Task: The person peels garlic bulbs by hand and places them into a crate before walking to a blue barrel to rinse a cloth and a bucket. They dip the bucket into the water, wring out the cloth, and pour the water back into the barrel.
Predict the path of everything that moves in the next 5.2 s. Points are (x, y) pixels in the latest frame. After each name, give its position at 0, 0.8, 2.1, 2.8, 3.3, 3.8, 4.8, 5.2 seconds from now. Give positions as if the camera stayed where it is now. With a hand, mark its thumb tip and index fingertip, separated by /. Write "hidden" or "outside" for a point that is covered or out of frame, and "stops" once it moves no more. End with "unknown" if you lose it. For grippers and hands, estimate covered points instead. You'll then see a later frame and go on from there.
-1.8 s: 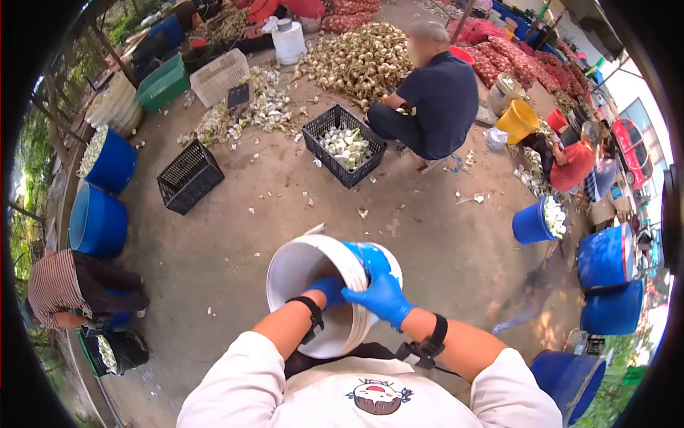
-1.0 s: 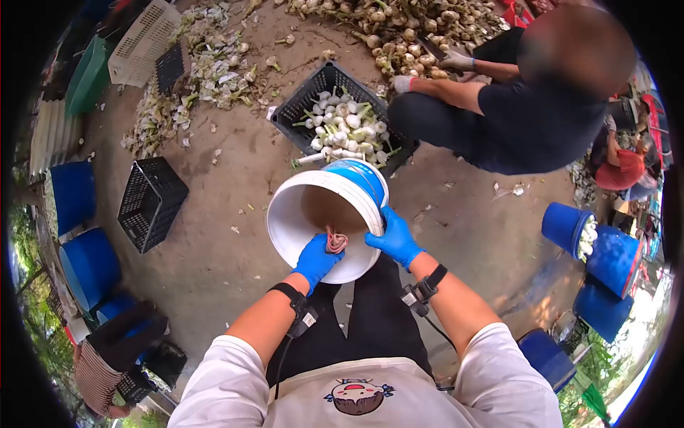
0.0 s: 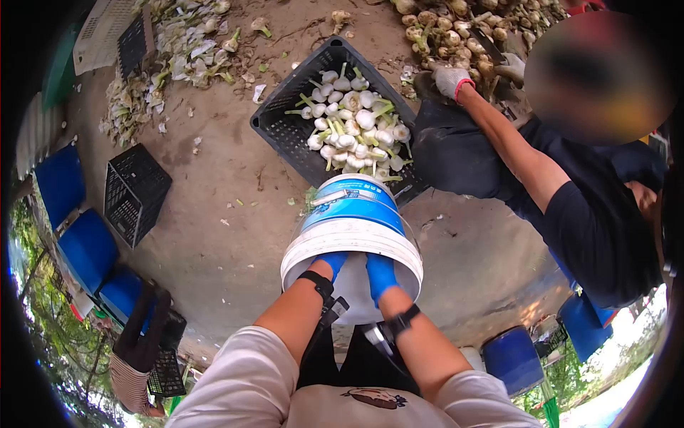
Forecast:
small orange and purple cloth: hidden (350, 253) hidden hidden hidden hidden (354, 277) (355, 273)
left hand: (348, 239)/(344, 230) (350, 256)/(351, 250) (338, 244)/(335, 245) (341, 246)/(339, 244) (342, 246)/(342, 244) (343, 248)/(345, 245) (339, 258)/(362, 260) (348, 257)/(358, 259)
right hand: (366, 249)/(367, 246) (361, 227)/(354, 224) (382, 211)/(377, 212) (385, 202)/(381, 202) (387, 196)/(382, 196) (373, 216)/(364, 214) (333, 279)/(341, 264) (370, 246)/(355, 252)

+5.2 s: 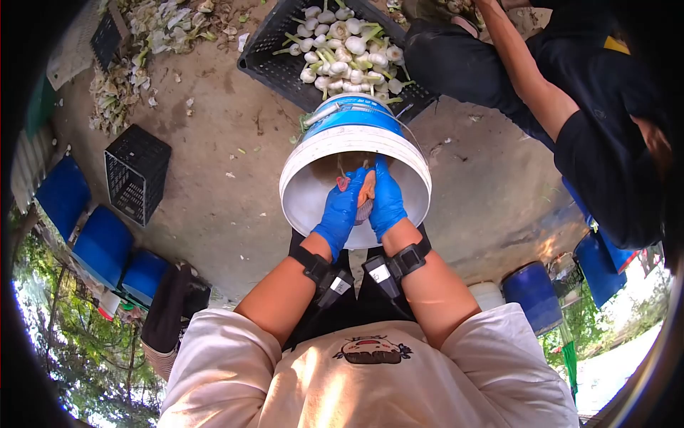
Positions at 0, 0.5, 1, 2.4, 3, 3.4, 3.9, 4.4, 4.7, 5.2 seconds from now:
small orange and purple cloth: (362, 192) (346, 187) hidden (331, 210) (353, 203) (355, 196) (354, 207) (350, 201) (347, 198) hidden
left hand: (352, 173)/(364, 176) (353, 191)/(347, 177) (336, 179)/(333, 177) (347, 212)/(352, 208) (351, 207)/(348, 201) (360, 207)/(353, 200) (362, 215)/(357, 210) (357, 205)/(361, 187) (355, 214)/(356, 206) (360, 221)/(353, 212)
right hand: (375, 161)/(360, 170) (346, 166)/(339, 171) (355, 146)/(355, 141) (354, 248)/(349, 188) (359, 207)/(360, 198) (359, 212)/(355, 180) (362, 201)/(362, 193) (354, 206)/(355, 198) (351, 215)/(353, 178) (349, 208)/(351, 203)

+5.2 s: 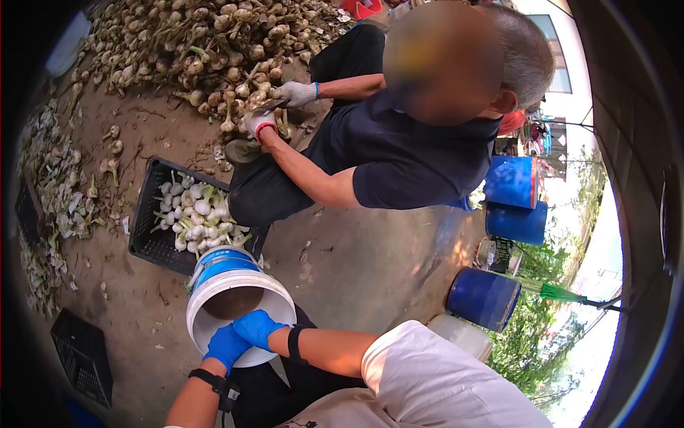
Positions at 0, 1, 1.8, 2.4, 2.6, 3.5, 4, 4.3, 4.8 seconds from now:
white plastic bucket with blue label: (238, 303) (238, 303) (238, 303) (238, 303) (238, 303) (238, 303) (237, 306) (253, 310) (371, 304)
small orange and purple cloth: hidden hidden hidden hidden hidden (181, 343) (182, 335) (187, 329) (259, 371)
left hand: (252, 336)/(246, 333) (240, 327)/(237, 321) (234, 325)/(232, 322) (242, 328)/(241, 327) (240, 328)/(238, 325) (198, 344)/(175, 334) (200, 341)/(185, 327) (204, 338)/(189, 321) (270, 384)/(253, 365)
right hand: (241, 331)/(242, 328) (242, 337)/(244, 334) (237, 339)/(240, 337) (243, 337)/(246, 332) (235, 343)/(239, 340) (282, 306)/(289, 280) (284, 308)/(281, 292) (310, 323)/(310, 309) (407, 334)/(406, 332)

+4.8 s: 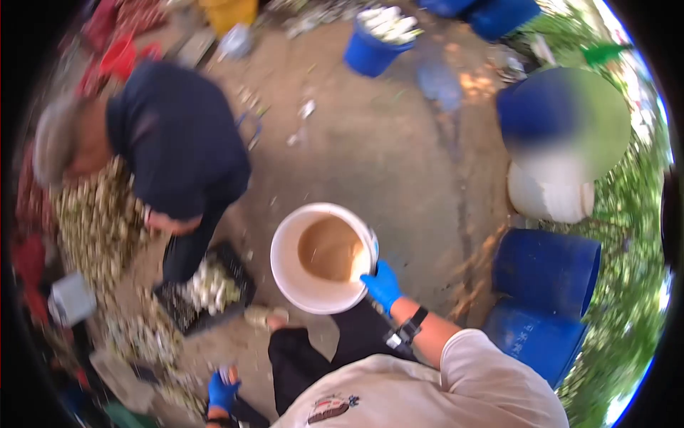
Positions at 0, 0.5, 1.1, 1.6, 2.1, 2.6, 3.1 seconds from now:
white plastic bucket with blue label: (324, 258) (465, 235) (536, 253) (604, 207) (627, 181) (614, 173) (603, 88)
small orange and purple cloth: (228, 374) (273, 241) (478, 70) (524, 82) (529, 73) (545, 79) (523, 72)
left hand: (240, 381)/(224, 372) (271, 247)/(282, 239) (483, 82)/(474, 72) (527, 85)/(521, 81) (535, 79)/(526, 74) (551, 85)/(543, 80) (530, 75)/(517, 73)
right hand: (362, 276)/(371, 268) (492, 252)/(495, 253) (574, 249)/(567, 254) (627, 198)/(623, 201) (625, 158)/(629, 165) (616, 162)/(618, 163) (616, 89)/(615, 92)

